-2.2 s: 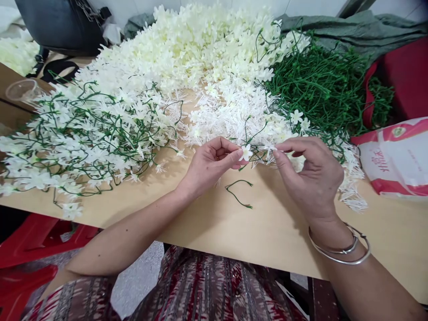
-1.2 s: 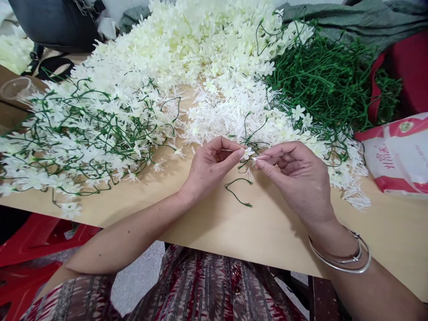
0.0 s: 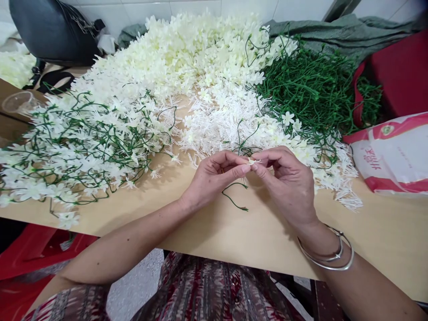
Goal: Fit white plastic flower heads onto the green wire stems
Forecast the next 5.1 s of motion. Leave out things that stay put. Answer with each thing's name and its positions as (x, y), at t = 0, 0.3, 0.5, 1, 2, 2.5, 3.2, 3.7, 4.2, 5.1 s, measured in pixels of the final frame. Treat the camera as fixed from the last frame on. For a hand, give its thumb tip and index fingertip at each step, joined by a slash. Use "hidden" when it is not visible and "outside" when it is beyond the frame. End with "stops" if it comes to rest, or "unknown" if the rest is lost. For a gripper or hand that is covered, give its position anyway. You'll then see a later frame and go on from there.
two-tipped green wire stem: (231, 198) (231, 198) (231, 198) (261, 196) (231, 194) (231, 198) (235, 208) (236, 205) stops
white plastic flower head: (252, 162) (262, 158) (273, 151) (277, 150) (254, 174) (251, 172) (260, 187) (254, 187) (255, 182) (254, 183)
white plastic stamen: (256, 161) (266, 157) (278, 150) (284, 148) (258, 169) (256, 169) (264, 182) (256, 186) (257, 181) hidden
left hand: (256, 172)/(247, 170) (254, 170)/(249, 165) (256, 211)/(256, 202) (267, 200)/(262, 204) (257, 175)/(247, 175) (256, 172)/(246, 178) (252, 188)/(252, 190) (250, 186)/(246, 193) (249, 184)/(245, 190) (251, 183)/(250, 182)
right hand: (252, 164)/(252, 159) (259, 158)/(264, 159) (270, 151)/(274, 153) (273, 151)/(277, 151) (249, 170)/(252, 174) (247, 169)/(252, 174) (257, 186)/(260, 188) (255, 185)/(255, 190) (253, 181)/(252, 184) (254, 188)/(256, 185)

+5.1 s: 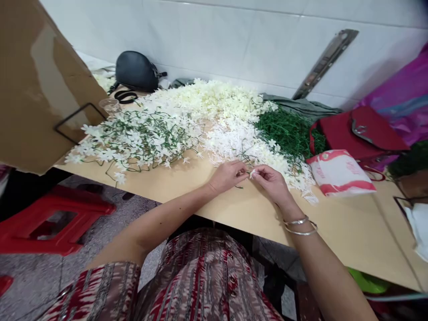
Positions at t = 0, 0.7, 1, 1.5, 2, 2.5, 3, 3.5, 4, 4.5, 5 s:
two-tipped green wire stem: (238, 186) (240, 191) (217, 158) (215, 174) (214, 191) (229, 191) (241, 187) stops
white plastic flower head: (252, 174) (253, 180) (220, 139) (225, 163) (229, 185) (240, 194) (254, 190) stops
white plastic stamen: hidden hidden hidden (227, 163) (235, 179) (242, 195) (257, 190) (257, 188) (258, 189) hidden hidden
white plastic stamen: hidden hidden hidden hidden hidden (260, 169) (256, 170) (252, 174) stops
left hand: (250, 174)/(249, 175) (251, 179)/(249, 182) (223, 140)/(220, 143) (221, 161)/(222, 158) (229, 180)/(228, 178) (226, 193)/(222, 196) (249, 172)/(244, 176) (249, 172)/(244, 177) (250, 174)/(245, 177) stops

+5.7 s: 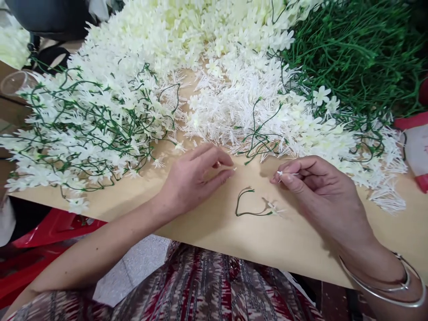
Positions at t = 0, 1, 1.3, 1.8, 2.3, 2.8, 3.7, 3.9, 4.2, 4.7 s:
white plastic stamen: (284, 174) (266, 179) (272, 175) (287, 176) (269, 153) (268, 157) (273, 153) (274, 153) (276, 154) (271, 155)
white plastic flower head: hidden hidden (266, 123) (248, 141) (251, 149) (260, 156) (267, 154) stops
white plastic flower head: hidden hidden (264, 134) (246, 189) stops
left hand: (232, 172)/(229, 171) (299, 131)/(294, 136) (265, 128)/(260, 133) (248, 144)/(242, 144) (246, 149)/(246, 144) (258, 159)/(255, 160) (259, 161)/(262, 162) (258, 161)/(262, 163) (258, 162)/(264, 164) (261, 159)/(262, 153)
right hand: (278, 175)/(283, 176) (269, 180)/(270, 186) (273, 176)/(275, 181) (279, 178)/(287, 178) (269, 158)/(274, 156) (261, 161)/(277, 157) (264, 161)/(276, 143) (265, 158)/(278, 143) (266, 159)/(276, 148) (269, 155)/(270, 154)

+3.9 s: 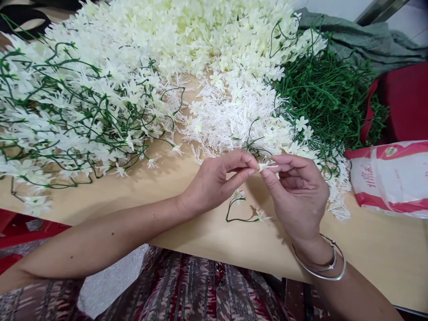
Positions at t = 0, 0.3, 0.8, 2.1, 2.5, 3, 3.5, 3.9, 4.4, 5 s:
two-tipped green wire stem: (229, 218) (229, 218) (229, 218) (225, 185) (226, 189) (225, 191) (225, 194) (227, 193) (230, 191) (229, 187)
white plastic flower head: (261, 216) (261, 216) (261, 216) (245, 193) (245, 204) (242, 206) (244, 208) (245, 204) (248, 203) (243, 195)
white plastic stamen: (267, 218) (267, 218) (267, 218) (252, 194) (251, 206) (247, 207) (249, 211) (252, 207) (252, 205) (246, 198)
white plastic stamen: (270, 166) (271, 167) (267, 167) (280, 162) (265, 171) (263, 173) (256, 175) (253, 174) (258, 169) (252, 173)
white plastic flower head: (263, 166) (264, 166) (262, 166) (272, 162) (260, 174) (259, 176) (253, 179) (249, 177) (256, 173) (249, 176)
left hand: (255, 172)/(259, 174) (256, 173)/(260, 175) (260, 170)/(260, 165) (249, 166)/(246, 164) (249, 172)/(248, 173) (245, 173)/(247, 176) (246, 178)/(246, 180) (248, 178)/(242, 180) (251, 176)/(249, 175) (249, 177)/(243, 181)
right hand: (260, 170)/(273, 158) (261, 171)/(272, 162) (263, 167)/(265, 166) (269, 163)/(273, 161) (257, 172)/(259, 175) (254, 175)/(258, 177) (249, 177)/(253, 180) (245, 174)/(250, 180) (253, 172)/(253, 174) (246, 173)/(250, 179)

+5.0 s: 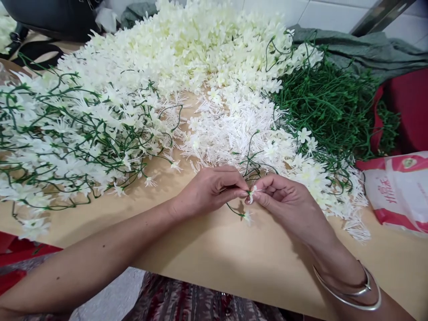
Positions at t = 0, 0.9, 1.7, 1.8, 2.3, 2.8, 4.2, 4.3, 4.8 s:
white plastic flower head: hidden hidden hidden hidden hidden (266, 185) (246, 174) (246, 174) (254, 179)
two-tipped green wire stem: hidden (244, 176) (244, 176) (244, 176) (252, 174) (250, 200) stops
left hand: (252, 196)/(247, 199) (214, 139)/(216, 107) (230, 160)/(235, 152) (234, 162)/(237, 152) (245, 175)/(253, 168) (255, 191)/(276, 183) (257, 176)/(241, 175) (258, 175)/(239, 176) (266, 185)/(249, 179)
right hand: (249, 192)/(253, 197) (251, 190)/(248, 189) (267, 179)/(266, 178) (271, 178)/(269, 177) (270, 164)/(265, 150) (262, 188)/(268, 180) (262, 188)/(265, 183) (265, 188)/(263, 185) (266, 186)/(264, 181)

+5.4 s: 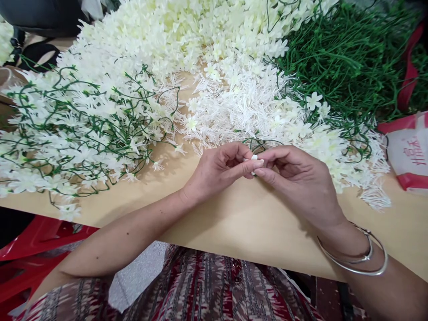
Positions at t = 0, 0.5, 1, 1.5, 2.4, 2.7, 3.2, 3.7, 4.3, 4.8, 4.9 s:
white plastic flower head: (255, 160) (259, 161) (260, 167) (255, 153) (257, 146) (263, 156) (264, 157) (267, 162) (298, 143) (294, 147) (289, 150)
white plastic stamen: hidden hidden (271, 163) (277, 159) (287, 152) (271, 159) (268, 159) (271, 160) (308, 143) (305, 146) (299, 149)
two-tipped green wire stem: (251, 171) (251, 171) (251, 171) (251, 171) (251, 171) (251, 171) (251, 171) (251, 171) (251, 171) (266, 165) (270, 159)
left hand: (271, 167)/(252, 167) (270, 159)/(256, 164) (275, 166)/(258, 174) (261, 149)/(246, 159) (264, 149)/(254, 146) (274, 160)/(263, 158) (268, 163)/(262, 160) (266, 171)/(269, 167) (254, 177)/(258, 174) (263, 171)/(261, 177) (263, 163)/(262, 164)
right hand: (254, 169)/(256, 163) (261, 160)/(268, 164) (260, 168)/(260, 166) (296, 151)/(300, 151) (289, 153)/(293, 151) (270, 164)/(283, 168) (262, 163)/(274, 161) (264, 162)/(265, 159) (295, 142)/(306, 145) (290, 145)/(298, 149) (286, 148)/(293, 150)

